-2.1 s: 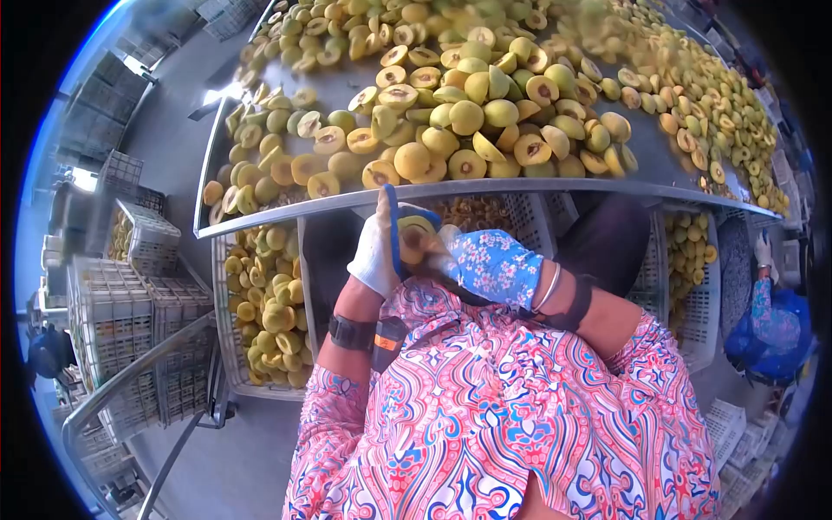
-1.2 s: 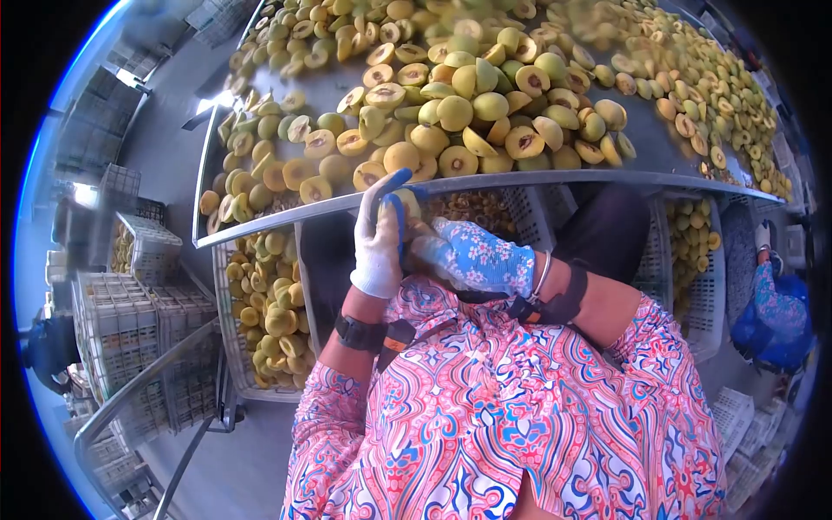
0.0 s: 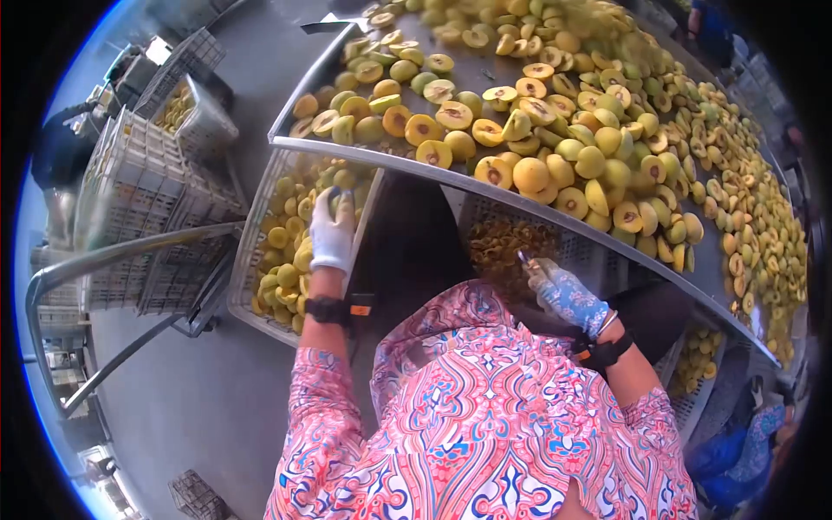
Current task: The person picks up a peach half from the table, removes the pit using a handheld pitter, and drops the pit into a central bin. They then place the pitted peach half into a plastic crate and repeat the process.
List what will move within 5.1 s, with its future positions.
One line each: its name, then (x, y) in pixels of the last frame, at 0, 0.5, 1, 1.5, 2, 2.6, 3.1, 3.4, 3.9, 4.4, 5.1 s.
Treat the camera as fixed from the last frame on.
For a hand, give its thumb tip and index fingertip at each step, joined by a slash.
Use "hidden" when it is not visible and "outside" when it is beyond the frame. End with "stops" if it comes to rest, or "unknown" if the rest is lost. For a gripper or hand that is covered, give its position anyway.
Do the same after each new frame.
handheld metal pitter: (528, 263) (532, 268) (542, 261) (544, 218) (547, 223) (552, 215) (580, 192) (548, 230) (541, 237) (527, 232) (521, 235)
yellow peach half: (493, 173) (493, 173) (502, 164) (516, 193) (527, 206) (530, 203) (538, 211) (542, 209) (537, 219) (527, 212) (528, 211)
left hand: (348, 197)/(341, 189) (445, 156)/(440, 137) (505, 175)/(498, 150) (515, 162)/(525, 174) (509, 161)/(544, 175) (521, 177)/(542, 188) (538, 193)/(544, 176) (545, 200)/(549, 179) (538, 199)/(548, 191) (522, 191)/(534, 184) (524, 192)/(535, 189)
right hand: (530, 281)/(528, 279) (530, 287)/(525, 265) (538, 281)/(534, 257) (540, 246)/(543, 219) (541, 251)/(541, 221) (532, 240)/(545, 206) (569, 218)/(581, 209) (540, 256)/(546, 235) (534, 259)/(534, 231) (516, 257)/(518, 225) (516, 264)/(511, 238)

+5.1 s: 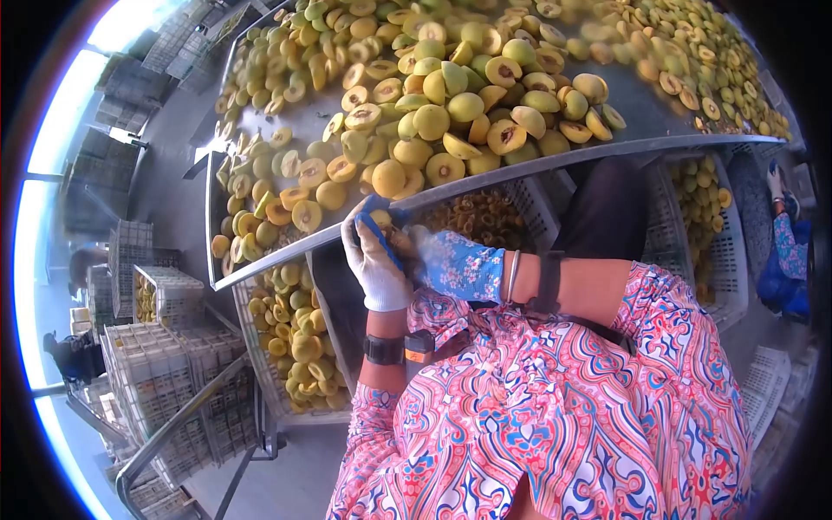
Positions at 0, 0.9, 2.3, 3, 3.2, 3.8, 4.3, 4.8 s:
handheld metal pitter: (400, 242) (373, 255) (387, 233) (404, 246) (398, 236) (389, 240) (380, 257) (421, 250)
yellow peach half: (382, 224) (366, 238) hidden hidden hidden hidden hidden hidden
yellow peach half: (330, 195) (330, 195) (362, 227) (385, 244) (374, 225) (381, 223) (377, 233) (281, 294)
left hand: (355, 219)/(374, 201) (322, 235)/(360, 213) (330, 208)/(367, 197) (359, 201)/(394, 216) (341, 192)/(380, 187) (347, 212)/(380, 203) (331, 222)/(379, 209) (278, 287)/(273, 282)
right hand: (412, 269)/(395, 250) (382, 279)/(393, 286) (394, 254)/(386, 233) (408, 273)/(411, 264) (399, 251)/(403, 245) (391, 242)/(408, 265) (385, 253)/(398, 273) (425, 269)/(432, 270)

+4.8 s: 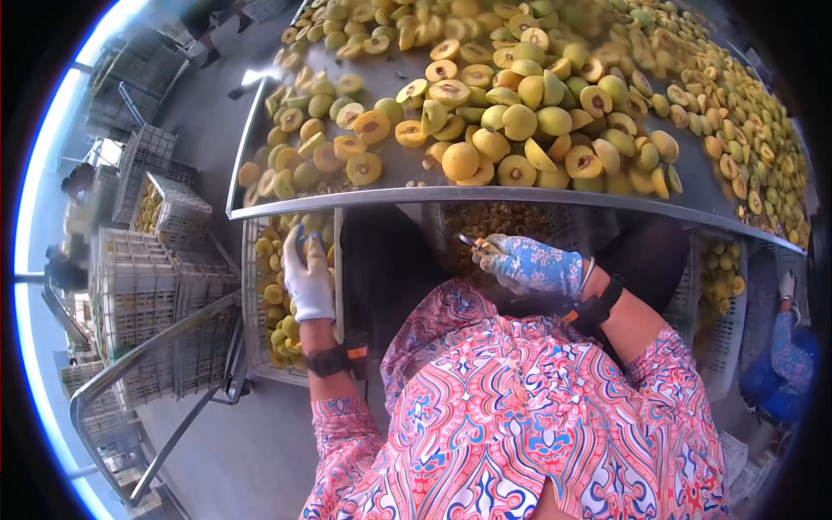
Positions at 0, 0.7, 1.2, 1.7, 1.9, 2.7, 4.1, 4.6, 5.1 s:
handheld metal pitter: (478, 243) (499, 190) (465, 207) (474, 183) (467, 201) (463, 230) (430, 240) (421, 242) (418, 261)
yellow peach half: (460, 161) (440, 172) (448, 194) (422, 197) (438, 191) (449, 215) (425, 215) (414, 223) (376, 232)
left hand: (310, 235)/(304, 228) (459, 168)/(456, 142) (434, 169)/(460, 162) (414, 179)/(427, 162) (435, 184)/(445, 163) (438, 198)/(451, 179) (392, 204)/(423, 188) (373, 209)/(405, 192) (340, 216)/(373, 201)
right hand: (479, 263)/(482, 267) (499, 220)/(495, 196) (460, 222)/(457, 215) (465, 209)/(469, 189) (462, 228)/(466, 205) (457, 245)/(458, 238) (433, 235)/(440, 263) (421, 250)/(423, 270) (420, 283)/(426, 277)

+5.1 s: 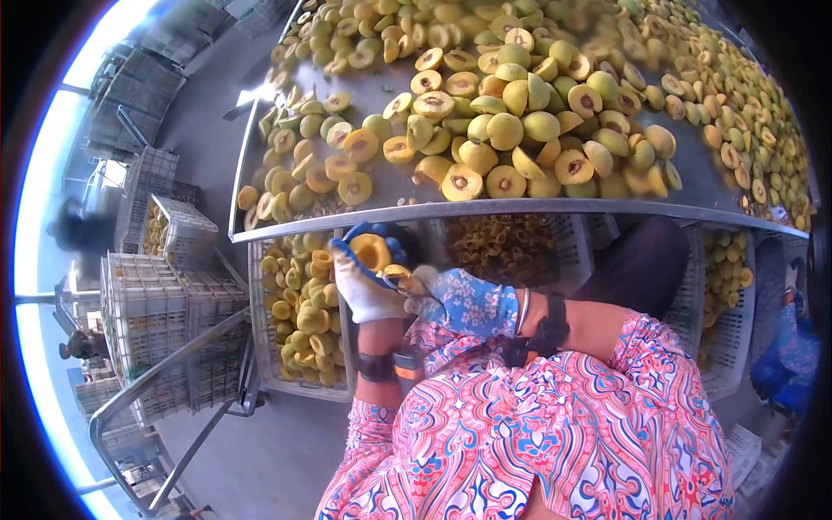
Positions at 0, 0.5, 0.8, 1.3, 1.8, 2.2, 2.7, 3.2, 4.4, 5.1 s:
handheld metal pitter: (408, 281) (492, 260) (496, 242) (419, 237) (424, 248) (427, 252) (427, 263) (435, 271) (455, 224) (464, 247)
yellow peach half: (399, 149) (399, 149) (398, 171) (388, 230) (409, 246) (414, 237) (417, 234) (337, 269) hidden hidden
yellow peach half: (433, 170) (433, 170) (433, 170) (433, 170) (433, 170) (433, 170) (433, 170) (433, 170) (430, 212) (440, 231)
left hand: (330, 241)/(362, 224) (370, 160)/(364, 142) (402, 172)/(405, 147) (401, 244)/(381, 199) (395, 232)/(408, 206) (387, 224)/(413, 207) (380, 225)/(417, 208) (305, 254)/(327, 241) (387, 174)/(447, 182) (418, 191)/(449, 208)
right hand: (410, 303)/(417, 295) (498, 276)/(495, 269) (491, 262)/(489, 243) (419, 264)/(420, 230) (424, 268)/(423, 251) (415, 276)/(412, 256) (429, 258)/(446, 282) (443, 276)/(439, 301) (450, 249)/(445, 230) (478, 262)/(478, 242)

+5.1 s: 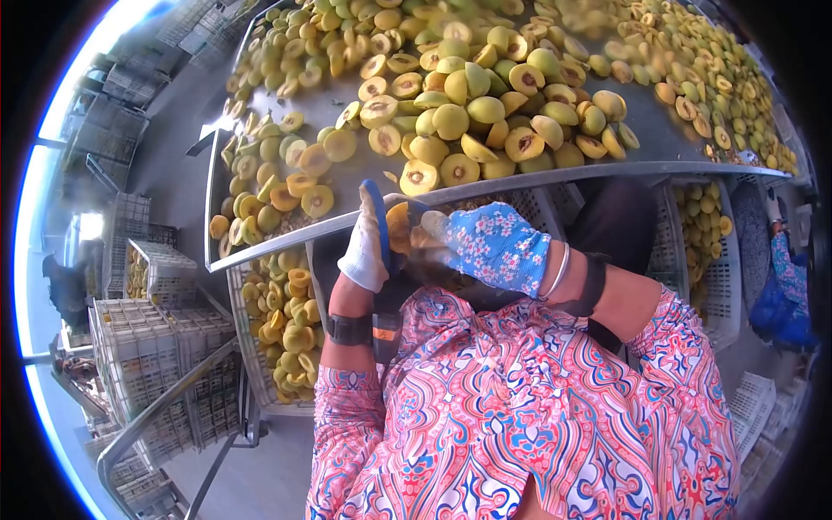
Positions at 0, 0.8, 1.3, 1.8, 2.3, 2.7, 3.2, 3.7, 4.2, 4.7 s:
handheld metal pitter: (422, 237) (427, 224) (433, 245) (429, 236) (434, 243) (428, 248) (415, 257) (450, 231) (439, 229) (474, 203)
yellow peach half: (400, 227) (406, 242) (404, 239) (403, 239) (412, 235) (408, 240) (399, 231) (385, 237) (334, 266) hidden
left hand: (371, 191)/(406, 203) (386, 199)/(415, 217) (365, 212)/(425, 212) (374, 210)/(420, 210) (393, 221)/(418, 217) (371, 213)/(401, 207) (370, 228)/(401, 209) (361, 217)/(392, 202) (312, 254)/(325, 240) (423, 182)/(404, 162)
right hand: (439, 249)/(437, 230) (463, 233)/(460, 226) (446, 265)/(448, 243) (451, 253)/(447, 238) (442, 259)/(446, 245) (429, 259)/(434, 278) (421, 258)/(437, 283) (454, 252)/(453, 232) (445, 243)/(445, 225) (469, 227)/(478, 198)

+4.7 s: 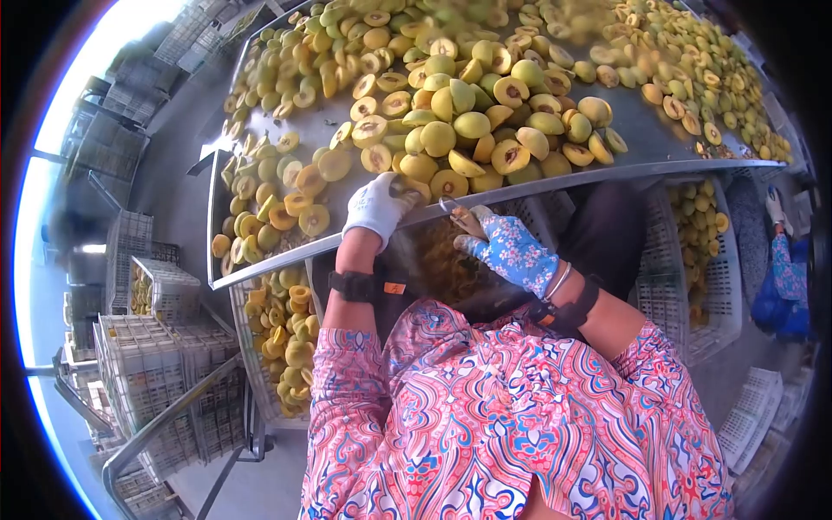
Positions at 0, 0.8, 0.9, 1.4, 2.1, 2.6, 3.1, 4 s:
handheld metal pitter: (462, 217) (418, 201) (417, 213) (412, 240) (400, 248) (393, 254) (404, 263) (441, 214)
yellow peach half: (411, 192) (387, 218) (385, 224) (392, 231) (387, 227) (385, 232) (361, 238) hidden
left hand: (414, 199)/(395, 180) (354, 211)/(389, 190) (347, 213)/(383, 195) (368, 212)/(382, 199) (358, 219)/(383, 200) (349, 222)/(382, 199) (325, 235)/(352, 214) (375, 166)/(364, 155)
right hand: (457, 241)/(466, 212) (408, 223)/(411, 206) (414, 237)/(420, 218) (422, 262)/(411, 241) (404, 258)/(414, 277) (389, 265)/(398, 283) (408, 288)/(414, 268) (445, 233)/(444, 213)

